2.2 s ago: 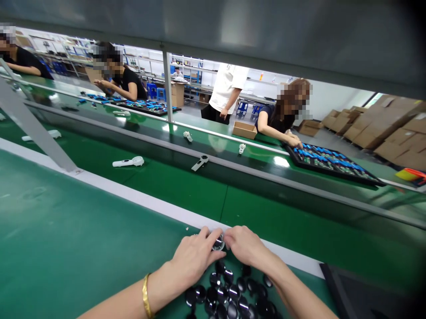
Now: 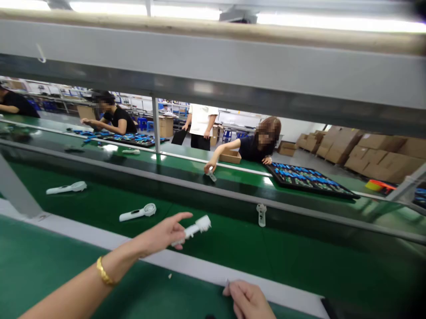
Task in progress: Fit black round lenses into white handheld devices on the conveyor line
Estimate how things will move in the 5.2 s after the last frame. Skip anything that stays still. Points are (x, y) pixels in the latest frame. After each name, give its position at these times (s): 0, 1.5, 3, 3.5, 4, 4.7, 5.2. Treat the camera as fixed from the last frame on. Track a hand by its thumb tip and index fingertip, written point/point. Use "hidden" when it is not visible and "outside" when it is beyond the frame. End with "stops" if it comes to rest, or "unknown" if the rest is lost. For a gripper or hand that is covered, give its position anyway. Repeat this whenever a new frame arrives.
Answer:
white handheld device: (193, 229) (213, 285) (174, 222) (66, 202) stops
white handheld device: (262, 214) (262, 214) (262, 214) (198, 194) (203, 295) (213, 300) (213, 302)
small thin metal tool: (228, 284) (228, 278) (242, 282) hidden hidden (226, 291) hidden
left hand: (187, 232)/(190, 216) (213, 295)/(218, 271) (174, 229)/(177, 215) (202, 199)/(201, 191) (203, 287)/(210, 267) (213, 316)/(218, 283) (214, 317)/(218, 284)
right hand: (230, 282)/(223, 300) (233, 277)/(233, 295) (244, 283)/(240, 304) unknown

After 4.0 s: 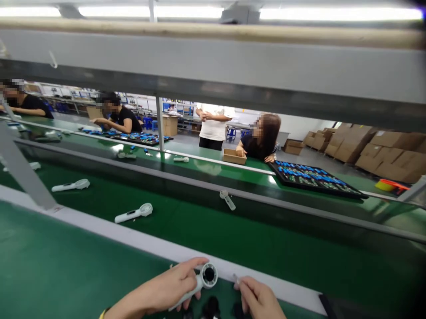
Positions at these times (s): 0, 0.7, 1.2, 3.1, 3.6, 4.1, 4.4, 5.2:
white handheld device: (198, 282) (208, 288) (207, 288) (138, 201) stops
white handheld device: (228, 199) (228, 199) (228, 199) (197, 253) (213, 273) (220, 279) (219, 280) (220, 285)
small thin metal tool: hidden (223, 282) hidden hidden hidden hidden hidden (223, 296)
left hand: (200, 276)/(208, 259) (210, 304)/(216, 274) (211, 305)/(216, 276) (192, 250)/(199, 232) (214, 287)/(216, 257) (218, 291)/(224, 267) (220, 296)/(224, 266) (220, 297)/(226, 268)

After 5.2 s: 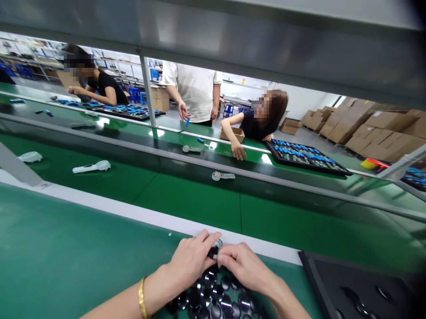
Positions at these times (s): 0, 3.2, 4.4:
white handheld device: (215, 248) (78, 165) (78, 165)
white handheld device: (223, 175) (176, 233) (195, 248)
small thin metal tool: (217, 256) (236, 230) hidden
left hand: (214, 256)/(219, 234) (189, 227)/(185, 213) (195, 256)/(203, 234)
right hand: (221, 254)/(225, 266) (237, 235)/(229, 242) unknown

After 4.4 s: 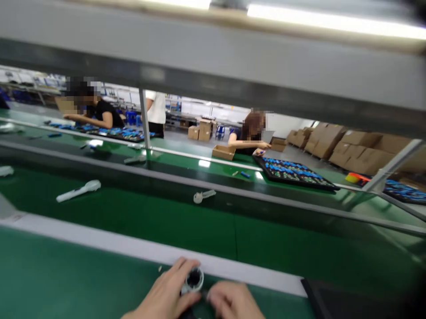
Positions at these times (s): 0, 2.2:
white handheld device: (190, 282) (122, 202)
left hand: (191, 292)/(200, 263) (160, 207)/(158, 191)

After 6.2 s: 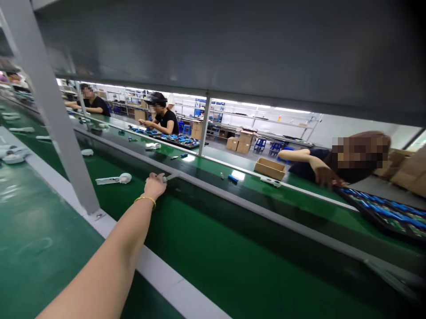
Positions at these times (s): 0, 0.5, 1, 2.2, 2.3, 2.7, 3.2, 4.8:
white handheld device: (166, 177) (196, 213) hidden hidden hidden hidden hidden hidden
white handheld device: (391, 277) (391, 277) (391, 277) (391, 277) (391, 277) (391, 277) (391, 277) (355, 300)
left hand: (165, 182)/(161, 176) (188, 218)/(192, 208) outside outside outside outside outside (297, 278)/(293, 265)

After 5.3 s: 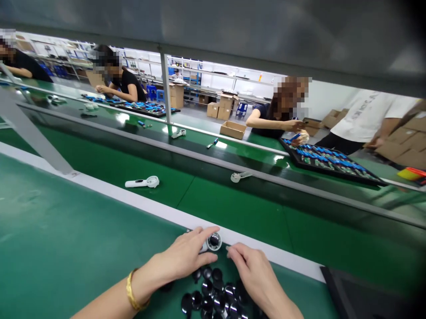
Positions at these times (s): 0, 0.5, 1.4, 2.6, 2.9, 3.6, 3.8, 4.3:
white handheld device: (208, 242) (213, 242) (214, 249) (150, 175) stops
white handheld device: (240, 176) (240, 176) (240, 176) (198, 160) (192, 176) (209, 234) (210, 240) (210, 241)
small thin metal tool: (228, 247) (222, 236) (218, 260) hidden hidden (241, 248) (225, 243) hidden
left hand: (214, 256)/(219, 228) (215, 252)/(220, 236) (215, 257)/(224, 238) (199, 166)/(197, 161) (190, 175)/(192, 174) (206, 247)/(212, 227) (210, 256)/(216, 233) (210, 255)/(216, 236)
right hand: (232, 247)/(231, 264) (226, 237)/(225, 245) (222, 260)/(228, 276) unknown

